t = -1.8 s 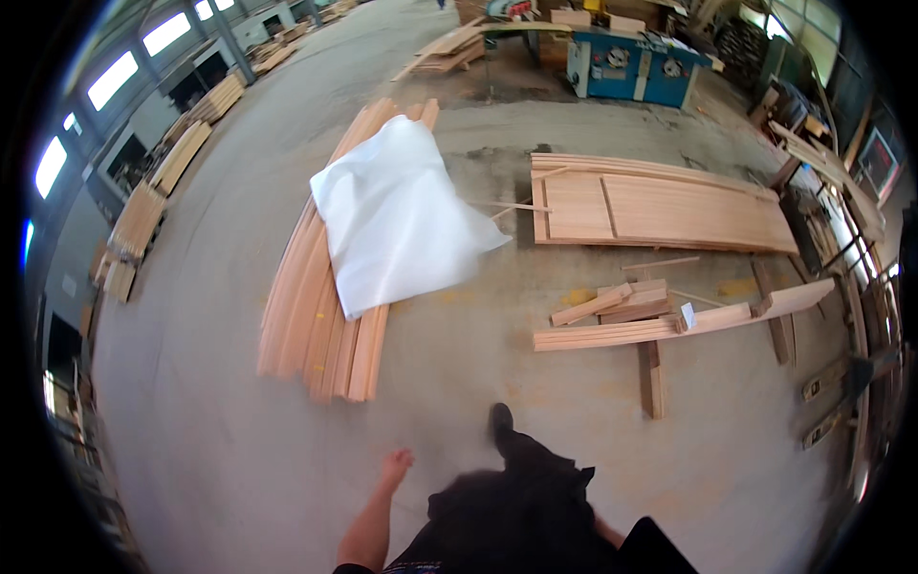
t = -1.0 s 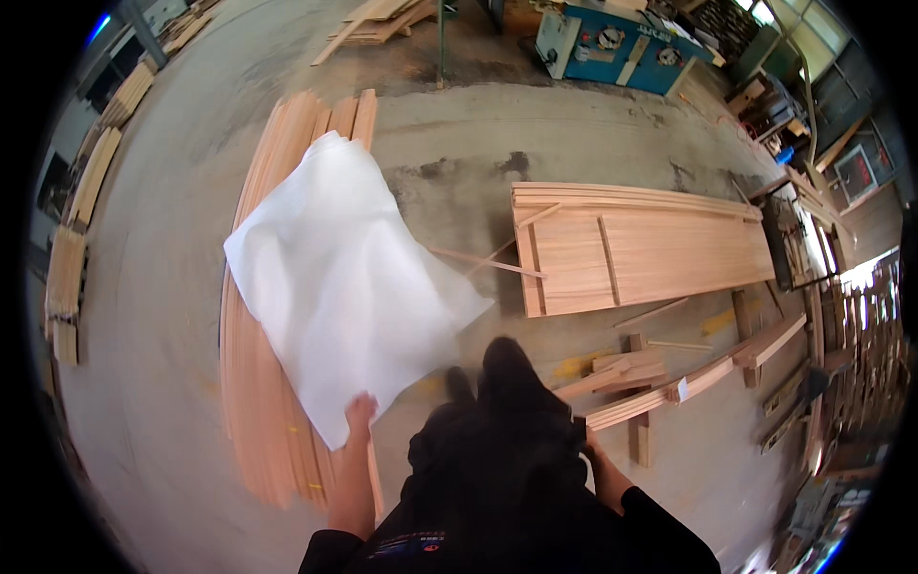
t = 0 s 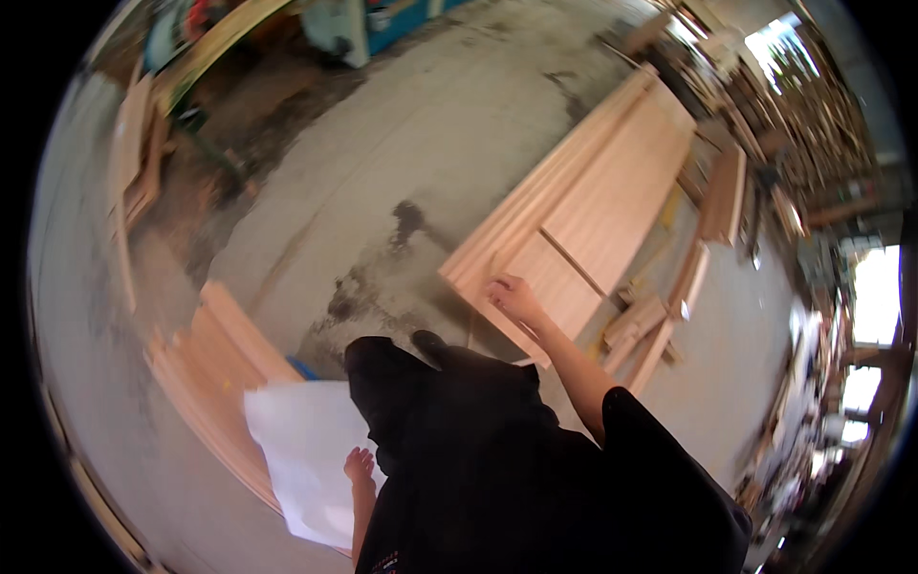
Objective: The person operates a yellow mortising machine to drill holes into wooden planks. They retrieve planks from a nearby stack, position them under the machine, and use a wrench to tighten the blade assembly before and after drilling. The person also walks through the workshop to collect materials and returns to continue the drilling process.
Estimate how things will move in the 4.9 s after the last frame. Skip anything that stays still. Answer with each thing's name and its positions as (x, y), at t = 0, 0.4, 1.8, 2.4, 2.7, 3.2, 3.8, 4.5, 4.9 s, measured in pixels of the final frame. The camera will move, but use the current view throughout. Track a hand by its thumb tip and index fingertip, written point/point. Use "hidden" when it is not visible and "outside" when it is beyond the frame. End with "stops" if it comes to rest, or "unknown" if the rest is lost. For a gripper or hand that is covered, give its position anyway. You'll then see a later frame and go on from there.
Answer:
left hand: (359, 450)/(360, 446) (302, 368)/(307, 369) (418, 8)/(419, 12) outside outside outside outside outside outside
right hand: (500, 291)/(497, 295) (529, 408)/(531, 415) (503, 105)/(503, 109) outside outside outside outside outside outside

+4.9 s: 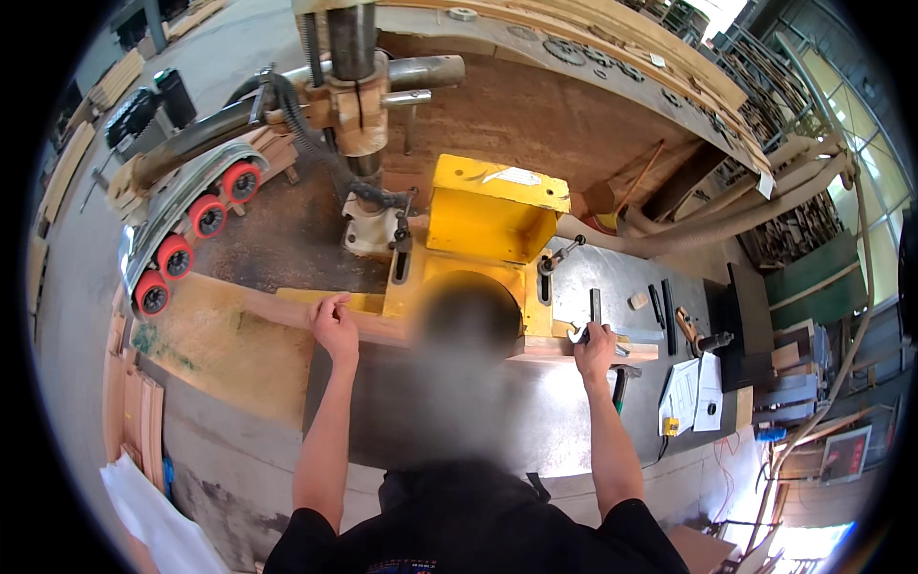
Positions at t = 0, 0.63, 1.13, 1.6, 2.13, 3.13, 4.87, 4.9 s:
steel wrench: (588, 336) (579, 333) (498, 389) (429, 320) (442, 335) (483, 342) (498, 324) (507, 327)
green-handled hammer: (620, 390) (620, 390) (620, 390) (620, 390) (620, 390) (613, 406) (529, 410) (525, 421)
yellow cutter guard with wooden fence: (473, 268) (477, 254) (479, 246) stops
left hand: (339, 307)/(345, 300) (342, 288)/(350, 283) (348, 334)/(356, 333) (316, 444)/(318, 436) (356, 407)/(362, 399) (483, 322)/(482, 314) (486, 315)/(487, 306) (486, 312)/(486, 303)
right hand: (587, 341)/(587, 336) (571, 332)/(577, 323) (487, 344)/(485, 343) (458, 301)/(450, 303) (459, 300)/(452, 307) (604, 420)/(609, 424) (516, 435)/(522, 436) (513, 436)/(520, 436)

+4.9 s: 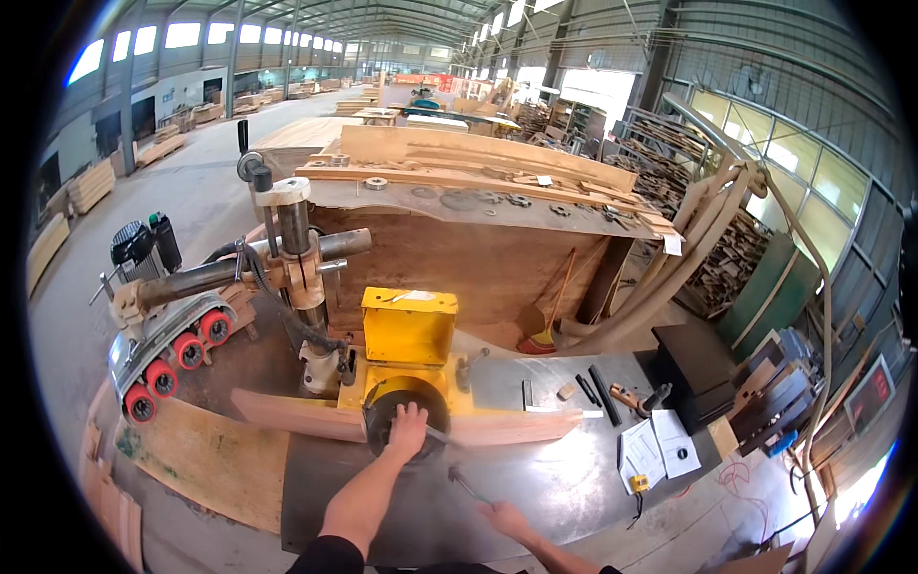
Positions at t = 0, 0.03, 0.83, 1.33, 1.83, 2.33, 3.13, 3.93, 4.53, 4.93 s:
steel wrench: (435, 433) (443, 434) (434, 446) (443, 447) (394, 459) (496, 453) stops
green-handled hammer: (472, 491) (472, 501) (463, 494) (553, 481) stops
left hand: (421, 426)/(421, 419) (420, 423)/(420, 417) (416, 430)/(421, 423) (431, 436)/(421, 424) (370, 449)/(384, 455) (436, 480)/(434, 475) (312, 517)/(293, 504) stops
right hand: (469, 516)/(480, 520) (467, 517)/(478, 520) (471, 518)/(482, 526) (552, 503)/(567, 493) (534, 541)/(539, 533) (440, 445)/(441, 434) (410, 415)/(420, 409) (429, 413)/(431, 400) stops

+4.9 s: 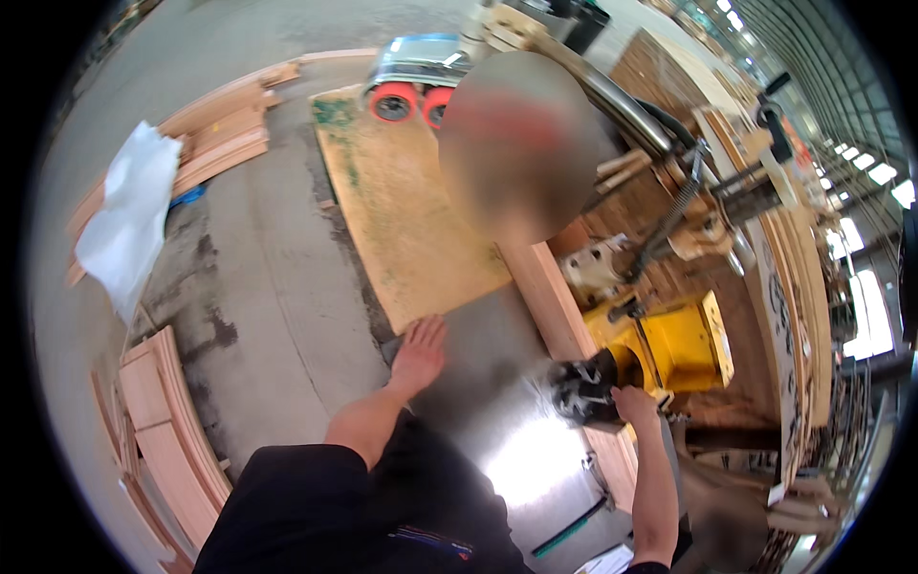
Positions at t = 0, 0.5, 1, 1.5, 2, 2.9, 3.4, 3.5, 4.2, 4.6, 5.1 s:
dark spindle nut: (617, 397) (615, 398) (612, 397) (610, 397) (614, 395) (614, 394) (615, 395) (615, 395) (618, 395) (531, 472) (575, 518)
left hand: (441, 353)/(444, 327) (440, 351)/(444, 326) (440, 351)/(444, 326) (439, 350)/(443, 325) (438, 351)/(443, 325) (439, 350)/(443, 324) (438, 350)/(443, 325) (438, 350)/(443, 325) (439, 350)/(443, 325) (436, 348)/(444, 325) (556, 390)/(571, 372)
right hand: (613, 398)/(625, 393) (617, 398)/(625, 395) (616, 405)/(623, 397) (615, 391)/(625, 391) (612, 388)/(625, 389) (616, 393)/(627, 390) (617, 398)/(628, 391) (617, 393)/(630, 389) (610, 401)/(622, 386) (533, 477)/(549, 471) (556, 515)/(579, 513)

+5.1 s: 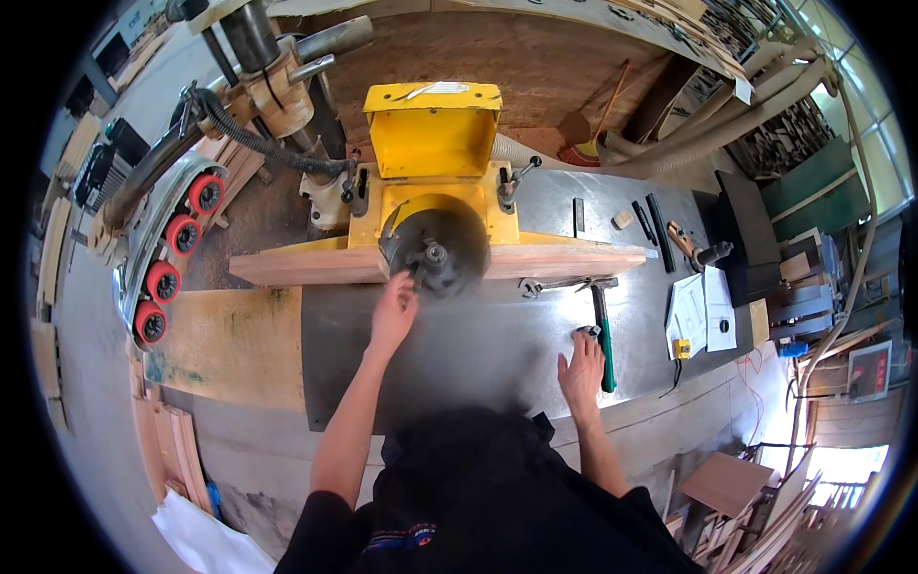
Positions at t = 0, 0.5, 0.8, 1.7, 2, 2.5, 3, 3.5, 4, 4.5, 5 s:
steel spacer sleeve: (433, 255) (429, 250) (434, 275) (511, 349) (511, 349) (511, 349) (511, 349) (511, 349) (511, 349) hidden hidden
steel spacer sleeve: hidden (430, 256) (432, 280) (443, 361) (492, 363) (492, 363) (492, 363) (492, 363) (492, 363) hidden hidden
thin steel spacer ring: hidden hidden hidden (546, 351) (547, 346) (548, 337) (548, 329) (548, 329) (548, 329) (548, 329) hidden
toothed metal cutter head: (436, 267) (436, 267) (436, 267) (436, 267) (436, 267) (447, 277) (442, 249) (503, 396) (628, 486) (680, 502) hidden
left hand: (414, 300)/(405, 275) (441, 267)/(432, 234) (441, 296)/(440, 264) (450, 374)/(448, 350) (431, 317)/(431, 315) (411, 275)/(425, 284) (421, 275)/(420, 267) (480, 397)/(487, 384) (613, 472)/(619, 465) (665, 434)/(661, 434) (763, 387)/(761, 390)
right hand: (564, 359)/(577, 336) (537, 398)/(551, 377) (479, 338)/(480, 304) (540, 361)/(546, 352) (534, 325)/(542, 315) (459, 229)/(469, 249) (481, 203)/(471, 208) (550, 378)/(520, 385) (655, 494)/(632, 485) (688, 504)/(679, 497) (635, 516)/(625, 516)

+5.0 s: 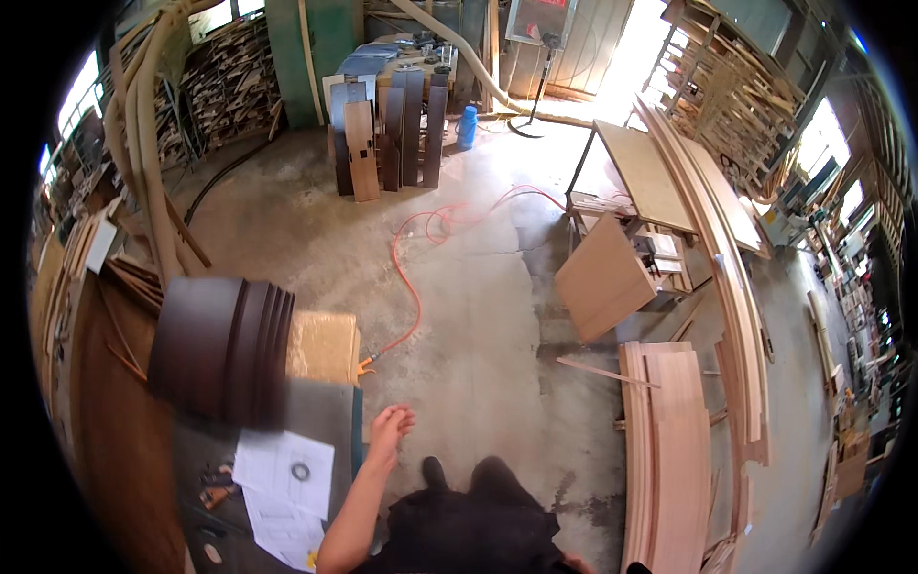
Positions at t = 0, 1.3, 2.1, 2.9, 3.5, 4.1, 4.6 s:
toothed metal cutter head: hidden (488, 145) (414, 62) hidden hidden hidden hidden
left hand: (401, 413)/(408, 408) (394, 198)/(396, 200) (468, 187)/(469, 189) (487, 191)/(487, 191) (503, 249)/(499, 254) (540, 312)/(538, 314) (526, 412)/(529, 409)
right hand: (560, 547)/(556, 551) (482, 148)/(490, 156) (415, 66)/(419, 66) (399, 84)/(395, 83) (425, 186)/(418, 190) (392, 340)/(386, 347) (376, 447)/(368, 448)

